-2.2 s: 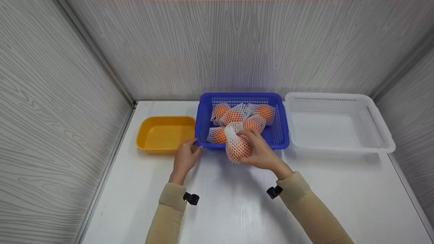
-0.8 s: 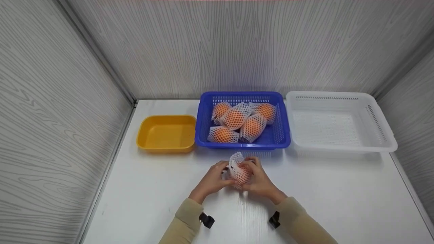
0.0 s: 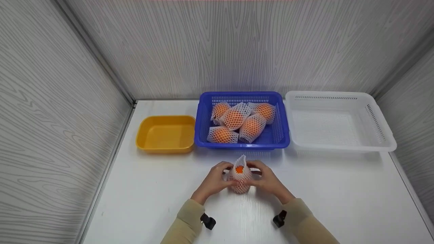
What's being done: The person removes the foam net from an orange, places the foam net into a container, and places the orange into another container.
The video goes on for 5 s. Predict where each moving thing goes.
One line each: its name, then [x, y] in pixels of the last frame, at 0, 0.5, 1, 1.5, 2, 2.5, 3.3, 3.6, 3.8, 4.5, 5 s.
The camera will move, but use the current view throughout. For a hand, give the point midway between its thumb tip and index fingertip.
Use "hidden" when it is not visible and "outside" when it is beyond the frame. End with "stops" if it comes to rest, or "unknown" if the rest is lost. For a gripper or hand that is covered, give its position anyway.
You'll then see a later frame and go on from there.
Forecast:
white foam net: [239, 176] [238, 180] [239, 179] [238, 176] [238, 171] [239, 168] [239, 171] [239, 170] [239, 167] [235, 163] [225, 156]
left hand: [235, 171] [235, 171] [231, 171] [233, 167] [231, 167] [232, 163] [232, 168] [232, 166] [233, 167] [229, 164] [219, 157]

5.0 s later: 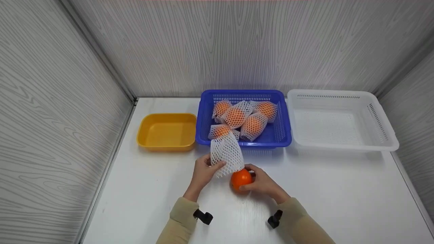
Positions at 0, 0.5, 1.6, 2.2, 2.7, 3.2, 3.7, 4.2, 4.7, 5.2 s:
orange: [241, 181] [241, 180] [241, 179] [241, 179] [241, 179] [241, 179] [241, 180] [248, 174] [261, 164] [279, 150]
white foam net: [227, 155] [197, 137] [180, 128] [183, 129] stops
left hand: [221, 155] [191, 138] [171, 122] [175, 125] [176, 131] [186, 137] [187, 131] [187, 133] [196, 136] [213, 141]
right hand: [237, 174] [237, 174] [238, 173] [237, 173] [237, 174] [237, 174] [237, 174] [244, 169] [258, 158] [276, 143]

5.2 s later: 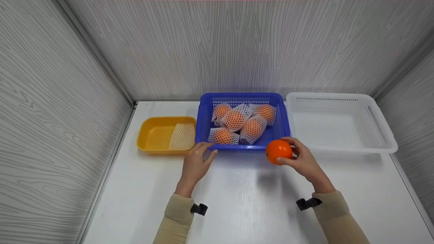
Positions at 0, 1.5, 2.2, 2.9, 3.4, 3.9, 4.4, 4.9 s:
orange: [279, 152] [318, 113] [320, 122] [308, 131] [304, 116] stops
left hand: [213, 145] [237, 153] [237, 154] [236, 156] [234, 156] [225, 147] [216, 132] [218, 123]
right hand: [275, 145] [316, 101] [318, 113] [312, 124] [304, 120] [302, 112] [290, 112] [278, 116]

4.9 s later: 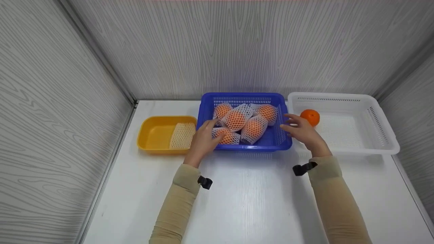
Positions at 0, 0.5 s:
left hand: [219, 123] [226, 117]
right hand: [279, 117] [266, 122]

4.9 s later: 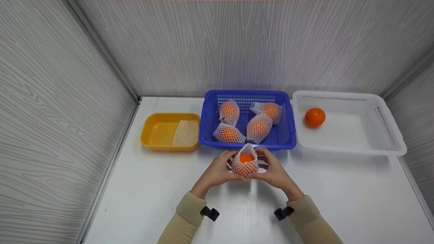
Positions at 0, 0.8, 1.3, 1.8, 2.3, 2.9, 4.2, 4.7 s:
orange: [245, 164] [244, 176] [243, 177] [241, 179] [241, 182] [239, 185] [240, 183] [241, 181]
white foam net: [245, 163] [244, 175] [243, 176] [241, 179] [241, 180] [239, 180] [241, 178] [242, 177]
left hand: [241, 161] [238, 172] [237, 172] [237, 170] [234, 171] stops
right hand: [246, 159] [244, 172] [244, 172] [243, 172] [242, 170] [241, 169] [243, 168] [243, 174]

